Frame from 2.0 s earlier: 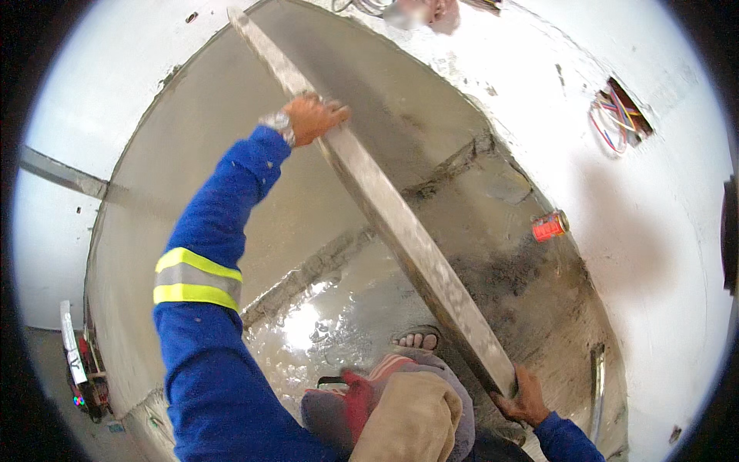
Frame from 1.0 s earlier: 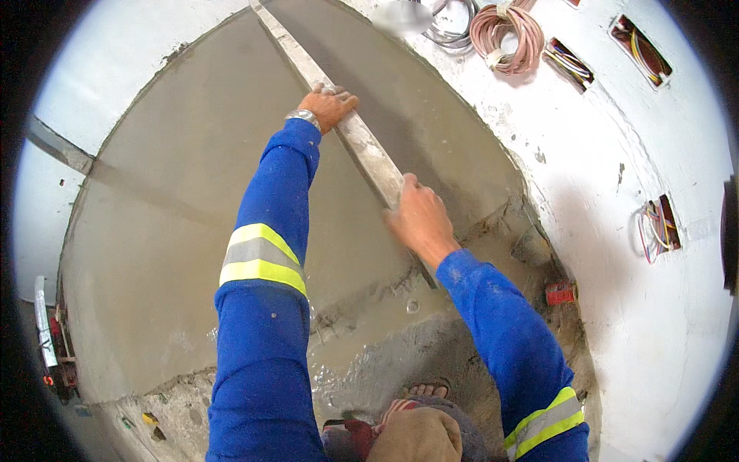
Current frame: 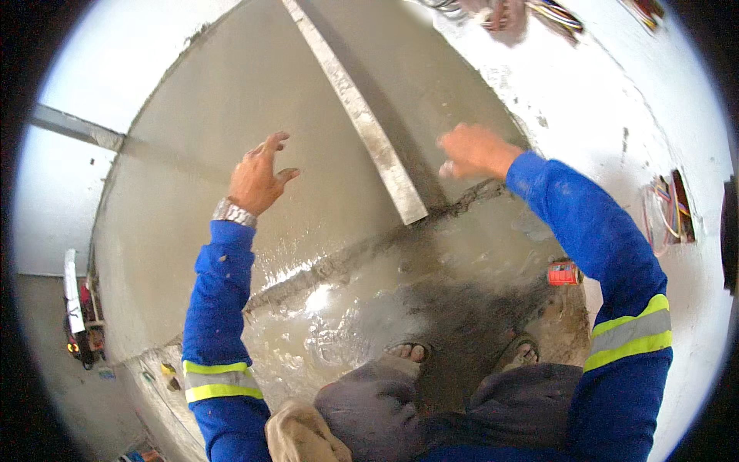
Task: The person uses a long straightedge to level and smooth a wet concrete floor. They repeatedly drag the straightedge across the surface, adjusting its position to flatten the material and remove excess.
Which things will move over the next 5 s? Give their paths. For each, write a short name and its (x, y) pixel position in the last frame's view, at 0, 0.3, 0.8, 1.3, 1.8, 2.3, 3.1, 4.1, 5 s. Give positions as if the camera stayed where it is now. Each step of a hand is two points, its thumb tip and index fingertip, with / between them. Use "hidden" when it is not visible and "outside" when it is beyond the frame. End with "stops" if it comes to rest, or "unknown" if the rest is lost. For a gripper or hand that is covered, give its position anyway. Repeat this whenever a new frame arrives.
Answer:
long metal straightedge: (342, 83) (342, 83) (343, 76) (350, 74) (355, 74) (374, 77) (397, 64) (421, 71) (459, 72)
left hand: (295, 173)/(283, 137) (329, 152)/(305, 132) (393, 159)/(349, 150) (389, 166)/(349, 145) (393, 168)/(351, 143) (409, 160)/(367, 134) (429, 138)/(387, 112) (450, 134)/(405, 108) (482, 133)/(438, 105)
right hand: (444, 172)/(450, 152) (446, 264)/(441, 253) (441, 309)/(436, 303) (428, 327)/(422, 321) (429, 334)/(424, 324) (434, 333)/(428, 324) (433, 331)/(424, 321) (437, 330)/(438, 324) (427, 329)/(407, 316)

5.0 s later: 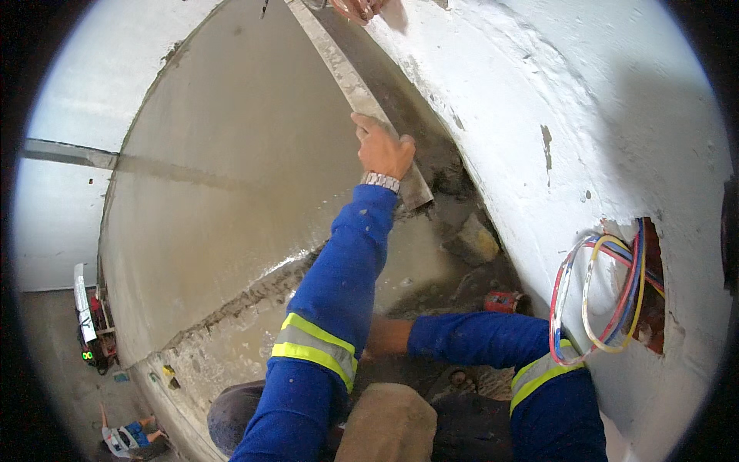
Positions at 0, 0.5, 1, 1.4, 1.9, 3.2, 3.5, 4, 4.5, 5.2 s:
long metal straightedge: (349, 81) (364, 82) (365, 81) (375, 100) (375, 100) (375, 100) (375, 100) (375, 100) (375, 100) (310, 53)
left hand: (404, 141)/(349, 117) (419, 151)/(363, 125) (433, 149)/(371, 127) (286, 226)/(301, 183) (284, 323)/(282, 259) (260, 320)/(258, 255) (259, 318)/(258, 253) (261, 319)/(259, 253) (263, 322)/(265, 256) (267, 350)/(258, 291)
right hand: (345, 350)/(323, 337) (359, 351)/(341, 341) (358, 354)/(350, 347) (355, 353)/(356, 346) (361, 350)/(358, 342) (354, 344)/(352, 337) (352, 341)/(350, 335) (355, 341)/(352, 335) (360, 324)/(358, 315) (416, 199)/(434, 143)

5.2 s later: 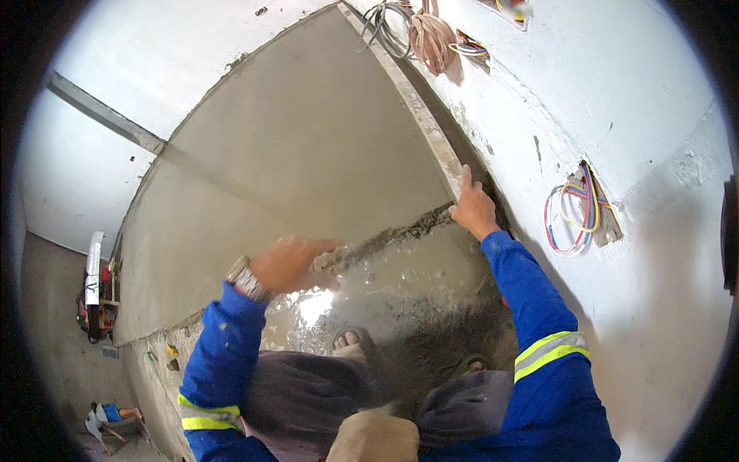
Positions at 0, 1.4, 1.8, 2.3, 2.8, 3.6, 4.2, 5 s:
long metal straightedge: (406, 90) (376, 88) (385, 86) (406, 82) (399, 76) (408, 89) (410, 86) (413, 91)
left hand: (336, 288)/(338, 242) (422, 105)/(394, 99) (428, 99)/(402, 97) (444, 97)/(414, 89) (420, 224)/(428, 200) (252, 400)/(252, 375) (240, 415)/(241, 404) (242, 409)/(239, 401)
right hand: (455, 208)/(472, 169) (440, 217)/(459, 189) (448, 198)/(464, 169) (470, 180)/(484, 156) (480, 171)/(480, 133) (475, 166)/(474, 133) (479, 159)/(472, 125) (475, 158)/(468, 124)

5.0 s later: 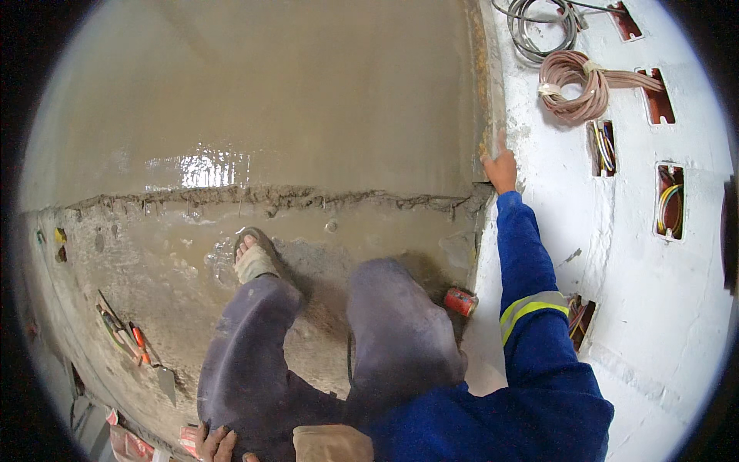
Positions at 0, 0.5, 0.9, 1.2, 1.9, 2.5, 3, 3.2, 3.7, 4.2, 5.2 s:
long metal straightedge: (493, 69) (492, 75) (489, 74) (489, 52) (484, 39) (480, 34) (478, 35) (473, 36) (473, 40) (470, 52) (458, 54)
left hand: (252, 453)/(227, 432) (251, 451)/(227, 431) (245, 448)/(223, 426) stops
right hand: (485, 158)/(503, 128) (484, 162)/(501, 133) (479, 169)/(496, 140) (478, 168)/(495, 136) (475, 165)/(492, 133) (469, 161)/(486, 127) (465, 167)/(482, 131) (462, 168)/(479, 132) (458, 167)/(477, 131) (452, 171)/(472, 134) (433, 179)/(451, 140)

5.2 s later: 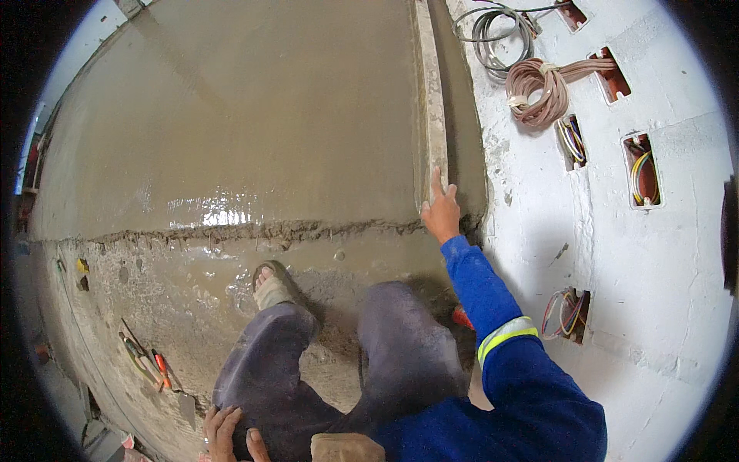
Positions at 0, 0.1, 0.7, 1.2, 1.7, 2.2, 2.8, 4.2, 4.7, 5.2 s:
long metal straightedge: (434, 87) (435, 84) (433, 91) (462, 96) (474, 111) (473, 108) (458, 105) (446, 77) (446, 74) (439, 85)
left hand: (253, 430)/(237, 412) (252, 428)/(236, 411) (251, 434)/(235, 416) (266, 436)/(248, 417) (268, 439)/(248, 419) (263, 439)/(245, 420) (260, 437)/(241, 417) (256, 435)/(238, 415) (253, 431)/(236, 412) (250, 431)/(234, 414)
right hand: (429, 204)/(440, 166) (429, 203)/(441, 166) (424, 199)/(448, 163) (466, 194)/(486, 159) (477, 193)/(496, 162) (474, 191)/(495, 161) (456, 193)/(475, 159) (453, 196)/(471, 160) (453, 193)/(468, 155) (445, 205)/(459, 167)

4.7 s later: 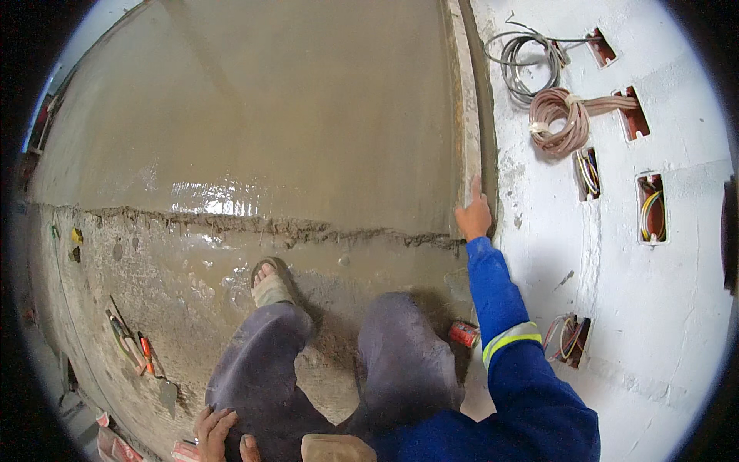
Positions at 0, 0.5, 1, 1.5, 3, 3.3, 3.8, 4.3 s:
long metal straightedge: (469, 92) (461, 103) (458, 95) (449, 95) (430, 81) (427, 75) (424, 77) (412, 89)
right hand: (461, 211)/(480, 175) (452, 222)/(470, 186) (448, 213)/(466, 176) (438, 214)/(456, 177) (420, 206)/(436, 167) (417, 203)/(432, 165) (413, 201)/(428, 162) (402, 212)/(416, 171)

